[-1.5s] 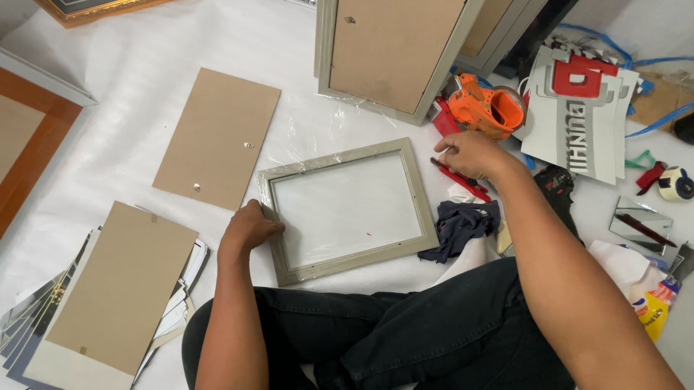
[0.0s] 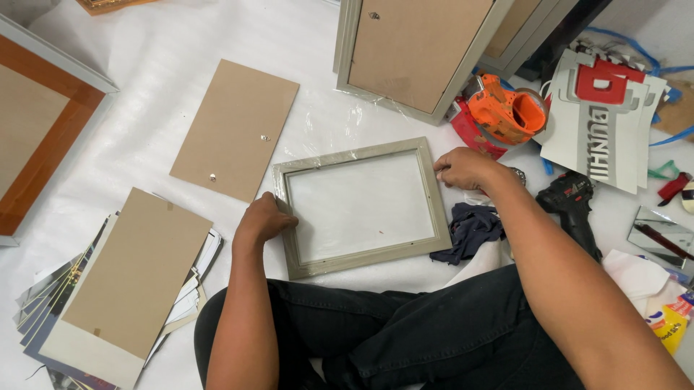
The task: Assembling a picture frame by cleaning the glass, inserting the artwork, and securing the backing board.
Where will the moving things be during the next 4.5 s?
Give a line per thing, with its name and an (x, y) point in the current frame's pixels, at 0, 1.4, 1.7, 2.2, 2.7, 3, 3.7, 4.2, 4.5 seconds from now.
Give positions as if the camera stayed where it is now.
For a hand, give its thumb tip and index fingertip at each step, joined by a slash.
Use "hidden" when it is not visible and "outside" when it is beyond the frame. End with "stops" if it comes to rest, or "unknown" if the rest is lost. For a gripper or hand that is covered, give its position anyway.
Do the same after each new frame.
dark navy cloth: (471, 231) (471, 231) (471, 231) (467, 234) (489, 212) (435, 193) (327, 205) (400, 190) (331, 203)
right hand: (442, 179)/(436, 175) (439, 175)/(437, 164) (447, 171)/(442, 160) (487, 240)/(472, 214) (503, 203)/(500, 196) (452, 160)/(447, 152) (321, 191)/(304, 174) (401, 199)/(392, 183) (335, 227)/(324, 208)

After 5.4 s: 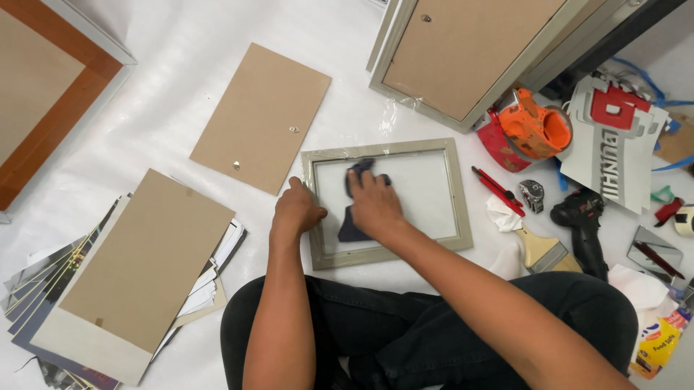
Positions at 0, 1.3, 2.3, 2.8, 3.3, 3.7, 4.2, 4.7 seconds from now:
dark navy cloth: (359, 198) (337, 216) (407, 205) (419, 178) (425, 215) (386, 219) (404, 213) (338, 218)
left hand: (322, 216)/(301, 195) (324, 213)/(301, 193) (399, 206)/(414, 181) (416, 215)/(419, 207) (437, 199)/(438, 181) (401, 225)/(399, 201) (418, 232)/(404, 211) (339, 230)/(335, 225)
right hand: (358, 203)/(353, 174) (348, 227)/(342, 214) (418, 201)/(428, 166) (430, 185)/(425, 159) (446, 178)/(437, 154) (466, 157)/(461, 136) (470, 151)/(468, 134) (468, 149)/(464, 137)

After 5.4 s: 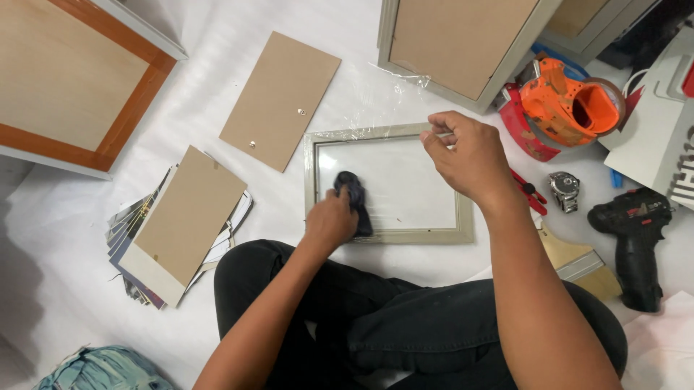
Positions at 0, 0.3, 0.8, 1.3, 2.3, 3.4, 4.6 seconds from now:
dark navy cloth: (352, 202) (389, 205) (371, 176) (387, 160) (376, 180) (372, 162) (371, 175)
left hand: (350, 212)/(342, 190) (388, 210)/(375, 179) (354, 161)/(362, 146) (349, 157)/(361, 144) (357, 187)/(365, 159) (342, 162)/(351, 153) (345, 166)/(337, 140)
right hand: (428, 137)/(432, 123) (386, 170)/(395, 155) (385, 152)/(410, 150) (409, 163)/(397, 146) (383, 165)/(384, 152) (398, 174)/(401, 148) (384, 177)/(391, 140)

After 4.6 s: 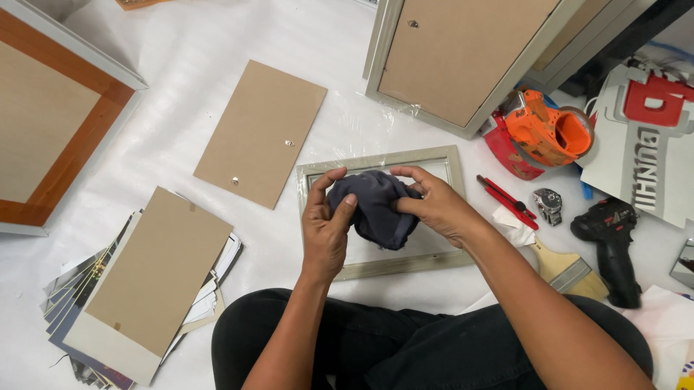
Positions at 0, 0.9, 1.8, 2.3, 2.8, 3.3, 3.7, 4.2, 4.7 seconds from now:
dark navy cloth: (376, 206) (396, 213) (373, 230) (343, 204) (345, 245) (335, 200) (438, 184) (423, 193) (420, 195)
left hand: (353, 198)/(342, 171) (348, 186)/(349, 171) (300, 212)/(283, 199) (321, 224)/(310, 201) stops
right hand: (389, 207)/(389, 169) (397, 205)/(394, 203) (385, 247)/(370, 236) (355, 218)/(341, 206) (359, 258)/(345, 248) (343, 212)/(333, 199) (433, 199)/(441, 177) (429, 208)/(424, 194) (439, 210)/(422, 202)

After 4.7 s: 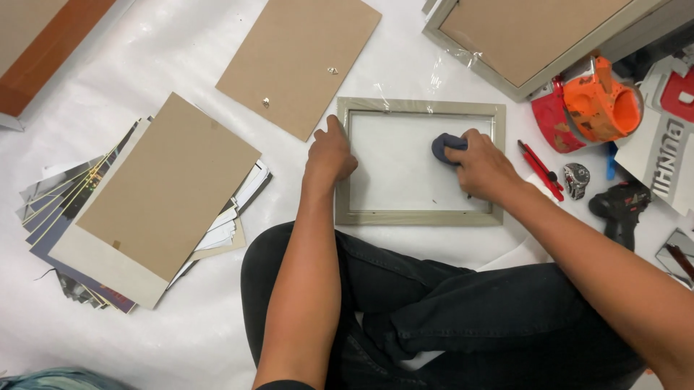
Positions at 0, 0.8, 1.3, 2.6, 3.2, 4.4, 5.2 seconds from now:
dark navy cloth: (448, 149) (411, 163) (475, 147) (361, 138) (382, 191) (467, 189) (399, 132)
right hand: (465, 167)/(447, 158) (418, 181)/(408, 167) (474, 162)/(475, 144) (368, 159)/(361, 143) (390, 210)/(381, 201) (468, 208)/(466, 203) (398, 153)/(396, 142)

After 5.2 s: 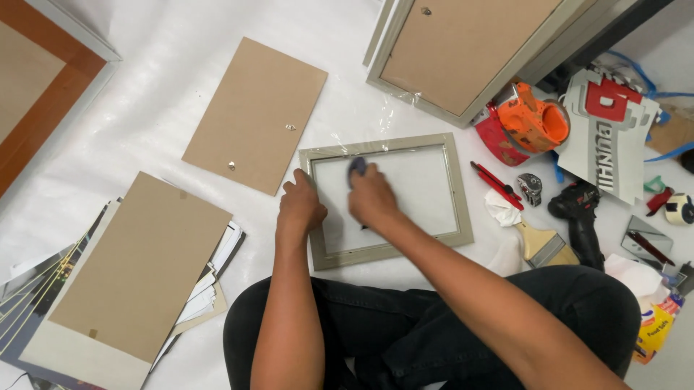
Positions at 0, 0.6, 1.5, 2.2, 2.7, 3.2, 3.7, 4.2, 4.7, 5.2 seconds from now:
dark navy cloth: (358, 172) (443, 169) (526, 234) stops
wooden paintbrush with orange tip: (542, 244) (542, 244) (542, 244) (542, 244) (545, 251) (605, 180) (408, 223) (349, 202) (461, 166) (420, 210)
left hand: (319, 212)/(302, 183) (321, 213)/(303, 181) (323, 201)/(301, 175) (315, 178)/(295, 166) (309, 168)/(297, 163) (307, 176)/(286, 175) (307, 176)/(287, 172) (298, 179)/(283, 170) (311, 187)/(291, 178) (326, 198)/(293, 177)
right hand: (360, 193)/(358, 181) (438, 183)/(441, 178) (540, 190)/(539, 183) (622, 176)/(613, 167) (545, 265)/(549, 237) (590, 203)/(607, 182) (412, 241)/(403, 222) (346, 211)/(346, 195) (457, 176)/(460, 156) (422, 224)/(418, 205)

